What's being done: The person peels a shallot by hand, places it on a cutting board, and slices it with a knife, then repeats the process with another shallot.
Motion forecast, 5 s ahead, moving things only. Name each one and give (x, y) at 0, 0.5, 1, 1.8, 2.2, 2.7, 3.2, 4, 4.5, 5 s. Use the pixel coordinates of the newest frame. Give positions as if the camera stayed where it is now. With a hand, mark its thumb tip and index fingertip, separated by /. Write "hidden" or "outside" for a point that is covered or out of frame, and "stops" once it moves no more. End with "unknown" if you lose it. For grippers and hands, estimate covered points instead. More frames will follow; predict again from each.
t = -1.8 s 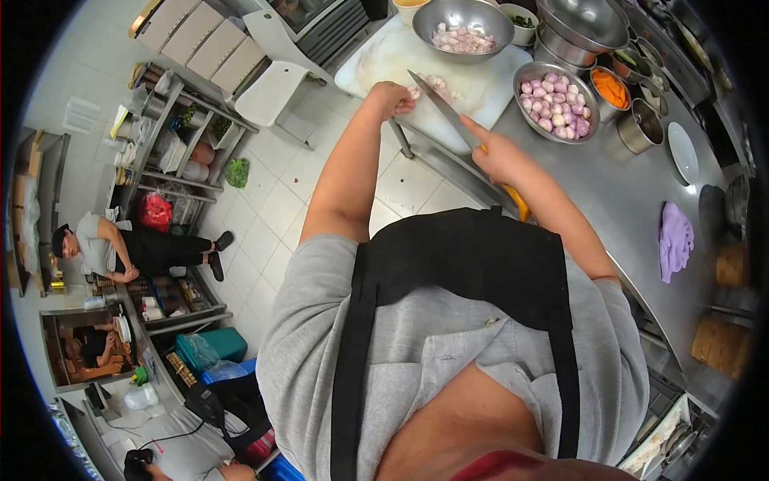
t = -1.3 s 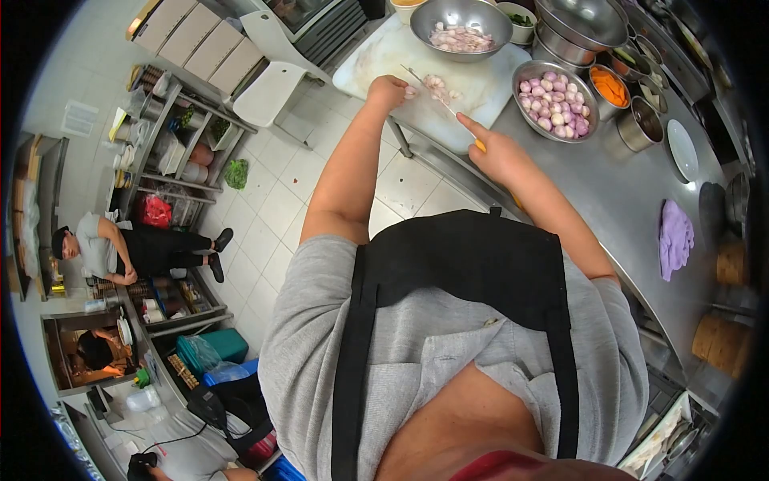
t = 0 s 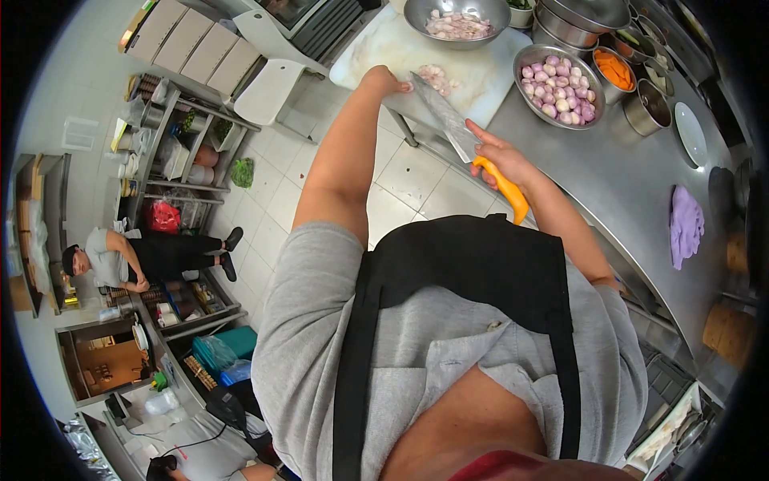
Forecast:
chef's knife with orange handle: (469, 147) (467, 146) (458, 139) (448, 136) (449, 142) (467, 135) (465, 119) (481, 130) (440, 135) (433, 115)
sliced shallot pieces: (410, 87) (409, 87) (410, 86) (410, 87) (406, 85) (423, 77) (437, 80) (445, 83) (420, 84) (410, 54)
left hand: (413, 89)/(390, 82) (416, 86)/(388, 86) (410, 90)/(387, 81) (411, 86)/(386, 82) (408, 84)/(385, 82) (406, 75)/(391, 78) (428, 95)/(434, 87) (425, 62)/(404, 52) (423, 66)/(409, 54) (412, 34)/(400, 23)
right hand: (479, 145)/(468, 121) (476, 144)/(465, 121) (466, 140)/(454, 116) (456, 139)/(446, 114) (457, 144)/(445, 119) (472, 138)/(458, 111) (491, 144)/(472, 110) (486, 143)/(487, 115) (436, 134)/(438, 105) (433, 120)/(431, 86)

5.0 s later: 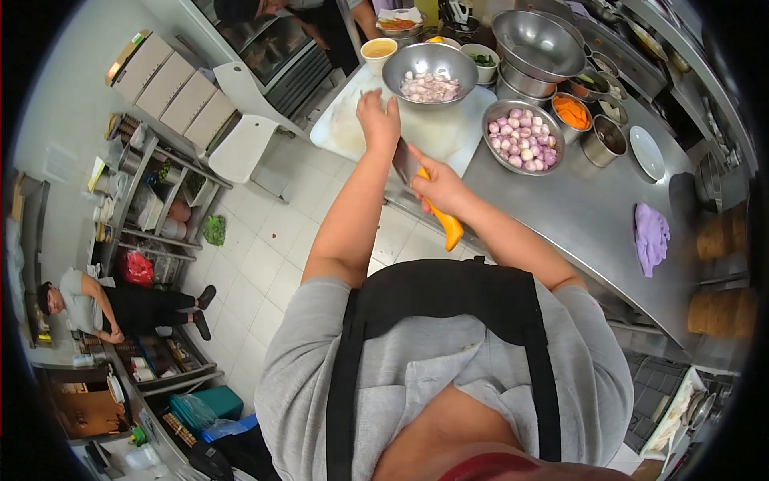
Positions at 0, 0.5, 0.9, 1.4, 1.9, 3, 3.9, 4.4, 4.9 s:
chef's knife with orange handle: (413, 176) (539, 176) (565, 203) (592, 188) (585, 185) (449, 179) (448, 145) stops
sliced shallot pieces: (390, 118) (427, 74) hidden hidden hidden hidden hidden hidden hidden
whole purple shallot: hidden hidden hidden hidden (528, 114) (368, 131) (406, 135) (399, 167) (387, 185)
left hand: (392, 98)/(381, 87) (435, 43)/(428, 43) (432, 46)/(424, 41) (530, 113)/(535, 110) (526, 116)/(532, 105) (361, 137)/(363, 121) (401, 134)/(406, 123) (397, 167)/(392, 155) (388, 184)/(382, 176)
right hand: (415, 181)/(410, 149) (546, 207)/(549, 166) (570, 231)/(579, 195) (592, 215)/(600, 183) (590, 215)/(595, 184) (467, 204)/(465, 183) (463, 163)/(449, 143) (413, 161)/(410, 156) (400, 178)/(397, 175)

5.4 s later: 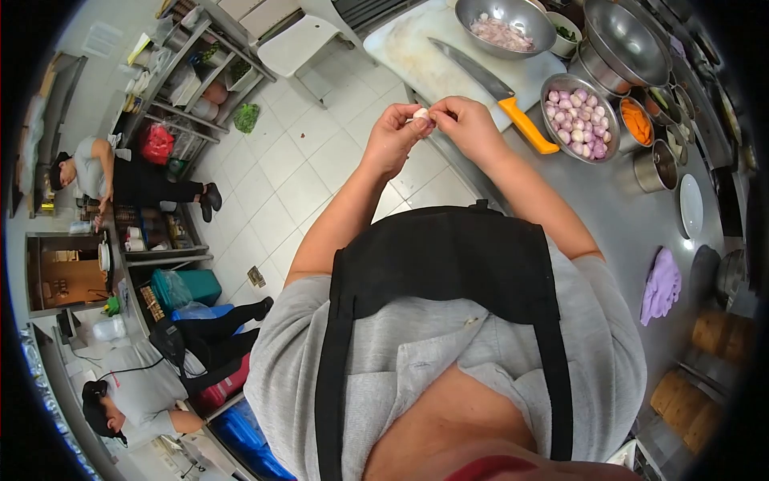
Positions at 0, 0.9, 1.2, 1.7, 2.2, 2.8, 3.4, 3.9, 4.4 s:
chef's knife with orange handle: (497, 90) (500, 93) (511, 117) (503, 117) (500, 127) (499, 125) (492, 118) stops
whole purple shallot: (421, 115) (447, 77) stops
left hand: (422, 114)/(420, 106) (452, 76)/(447, 65) (452, 63)/(446, 63) (454, 75)/(446, 67) stops
right hand: (436, 112)/(437, 112) (510, 114)/(511, 97) (522, 134)/(521, 110) (517, 153)/(509, 113) (516, 160)/(509, 119) (515, 161)/(507, 119) (503, 143)/(493, 105) stops

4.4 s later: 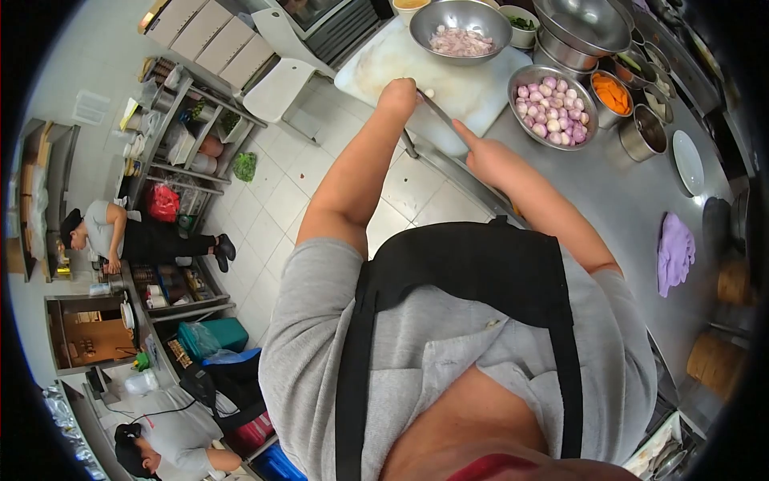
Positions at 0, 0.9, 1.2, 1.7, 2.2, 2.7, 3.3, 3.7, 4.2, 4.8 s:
chef's knife with orange handle: (458, 130) (462, 135) (468, 139) (458, 136) (469, 142) (494, 152) (473, 144) (473, 146) (471, 143) (468, 141)
left hand: (420, 96)/(412, 92) (419, 95)/(413, 91) (417, 95)/(409, 92) (412, 96)/(405, 93) (414, 94)/(406, 75) (418, 100)/(412, 92) stops
right hand: (476, 151)/(458, 116) (477, 152)/(459, 117) (489, 162)/(471, 123) (477, 158)/(457, 121) (489, 160)/(471, 123) (514, 175)/(494, 136) (487, 161)/(473, 126) (493, 166)/(478, 130) (488, 164)/(472, 126) (484, 162)/(468, 125)

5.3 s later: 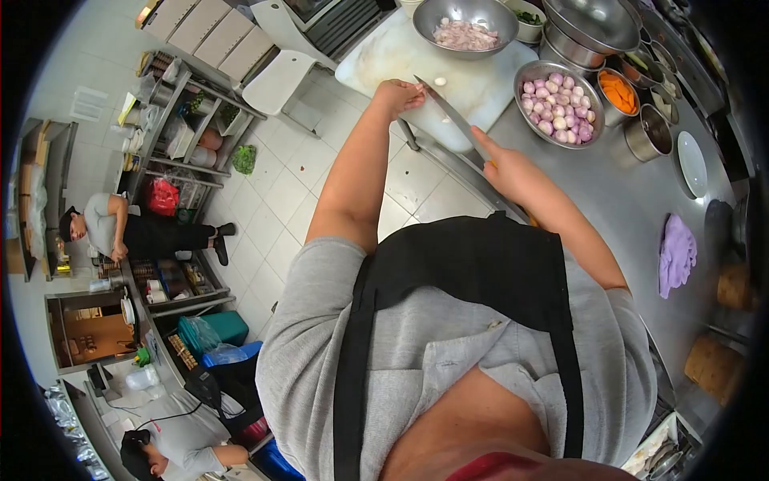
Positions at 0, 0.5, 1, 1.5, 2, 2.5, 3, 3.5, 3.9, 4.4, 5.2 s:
chef's knife with orange handle: (473, 141) (478, 147) (466, 134) (476, 141) (464, 127) (477, 138) (475, 138) (465, 129) (481, 142) (485, 144) (472, 159)
left hand: (423, 83)/(420, 87) (422, 81)/(420, 87) (422, 83)/(420, 88) (421, 82)/(421, 88) (422, 83)/(420, 89) (420, 83)/(420, 88) (421, 82)/(420, 88) (421, 83)/(420, 88) (416, 87)/(417, 89) (421, 88)/(414, 94) (419, 98)/(394, 99)
right hand: (491, 163)/(476, 124) (493, 162)/(476, 124) (482, 150)/(464, 113) (496, 161)/(479, 122) (483, 147)/(464, 110) (499, 159)/(480, 120) (495, 158)/(476, 119) (484, 148)/(464, 111) (501, 157)/(480, 119) (493, 152)/(483, 119) (482, 163)/(474, 139)

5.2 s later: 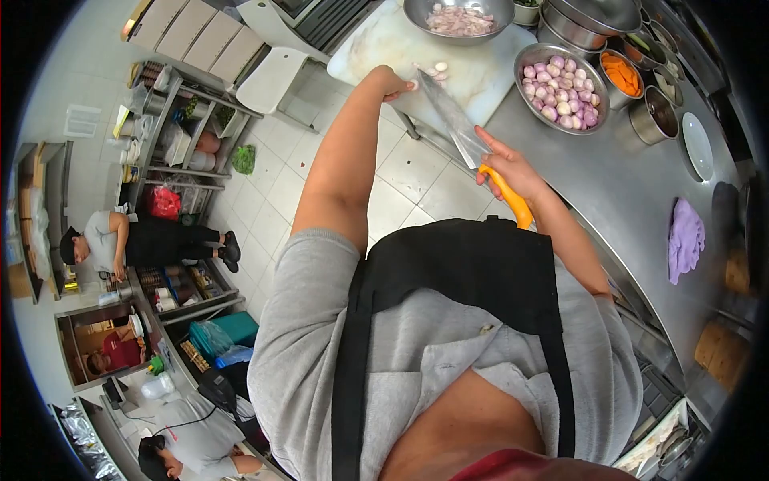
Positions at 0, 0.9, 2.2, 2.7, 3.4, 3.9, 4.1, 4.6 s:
chef's knife with orange handle: (475, 150) (462, 147) (479, 141) (478, 141) (467, 140) (486, 145) (483, 126) (488, 128)
whole purple shallot: (412, 85) (412, 86) (412, 87) (413, 86) (413, 87) (411, 85) (414, 82) (436, 86)
left hand: (416, 88)/(390, 91) (418, 87)/(392, 90) (415, 79)/(402, 95) (420, 85)/(395, 95) (418, 84)/(396, 96) (414, 82)/(393, 96) (411, 80)/(403, 82) (441, 97)/(452, 91)
right hand: (485, 154)/(476, 129) (472, 152)/(462, 124) (489, 147)/(476, 116) (487, 146)/(476, 119) (480, 149)/(464, 119) (497, 153)/(480, 120) (499, 141)/(479, 103) (506, 147)/(500, 111)

